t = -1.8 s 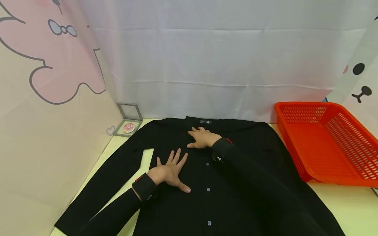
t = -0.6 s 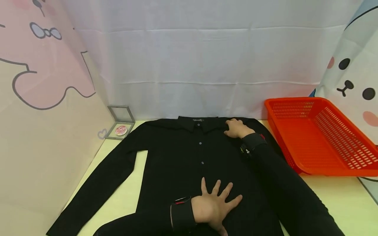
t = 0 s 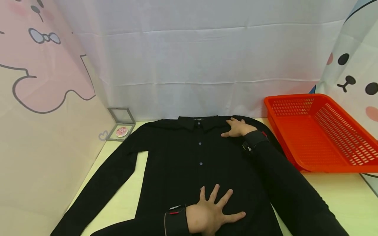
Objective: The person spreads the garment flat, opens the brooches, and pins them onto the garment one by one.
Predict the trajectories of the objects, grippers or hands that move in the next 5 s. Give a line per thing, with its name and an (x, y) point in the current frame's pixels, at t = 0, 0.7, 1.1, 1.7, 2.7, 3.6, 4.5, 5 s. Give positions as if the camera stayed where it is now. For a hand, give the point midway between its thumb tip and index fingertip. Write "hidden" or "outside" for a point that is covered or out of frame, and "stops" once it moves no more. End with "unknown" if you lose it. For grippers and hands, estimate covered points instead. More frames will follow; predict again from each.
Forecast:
black button-up shirt: (201, 174) (201, 173) (200, 171) (201, 170) (196, 171) (193, 172) stops
left hand: (232, 229) (231, 229) (229, 226) (227, 226) (216, 227) (221, 232) stops
right hand: (224, 127) (213, 119) (214, 112) (214, 125) (251, 137) unknown

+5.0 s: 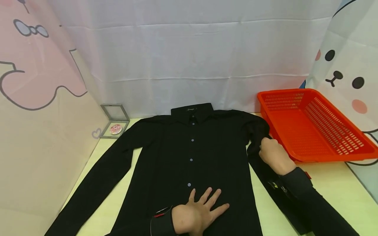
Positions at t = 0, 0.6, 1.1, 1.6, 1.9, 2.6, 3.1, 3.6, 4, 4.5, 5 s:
black button-up shirt: (191, 167) (190, 168) (191, 167) (185, 166) (181, 165) stops
left hand: (217, 225) (193, 162) (176, 140) (169, 140) (166, 140) (212, 185) unknown
right hand: (262, 150) (239, 129) (216, 142) (208, 141) (206, 139) (255, 127) (250, 137) (233, 141) (254, 142) (271, 181) (264, 165)

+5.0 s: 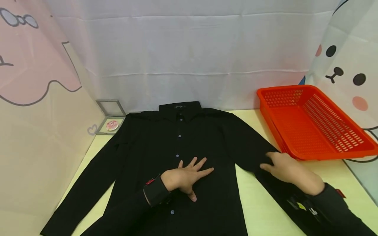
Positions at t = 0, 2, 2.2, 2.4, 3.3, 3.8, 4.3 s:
right hand: (263, 162) (230, 126) (236, 137) (236, 132) (204, 138) (207, 140) (208, 141)

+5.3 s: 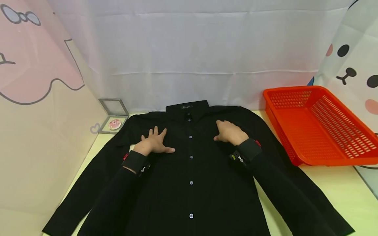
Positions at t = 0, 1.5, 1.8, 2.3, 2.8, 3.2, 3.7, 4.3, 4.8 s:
left hand: (168, 139) (170, 124) (170, 122) (172, 126) (181, 141) (182, 157) (184, 163) (188, 162) (184, 131)
right hand: (215, 131) (202, 110) (206, 108) (208, 108) (207, 126) (216, 158) (217, 164) (215, 153) (210, 126)

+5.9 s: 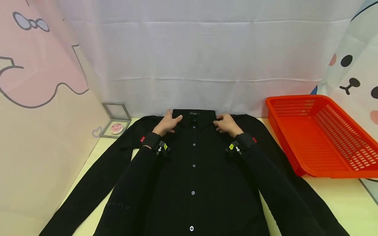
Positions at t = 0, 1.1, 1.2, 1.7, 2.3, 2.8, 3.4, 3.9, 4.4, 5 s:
left hand: (175, 112) (176, 126) (177, 126) (182, 127) (186, 162) (166, 180) (162, 186) (168, 194) (148, 167) (134, 151)
right hand: (214, 120) (214, 128) (214, 124) (213, 121) (221, 138) (223, 176) (225, 196) (230, 187) (227, 185) unknown

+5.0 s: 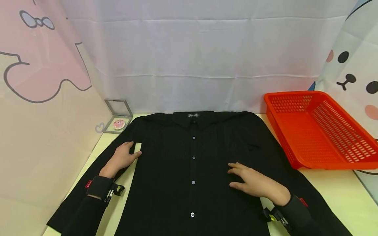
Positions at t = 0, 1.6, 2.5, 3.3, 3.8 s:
left hand: (136, 146) (127, 142) unknown

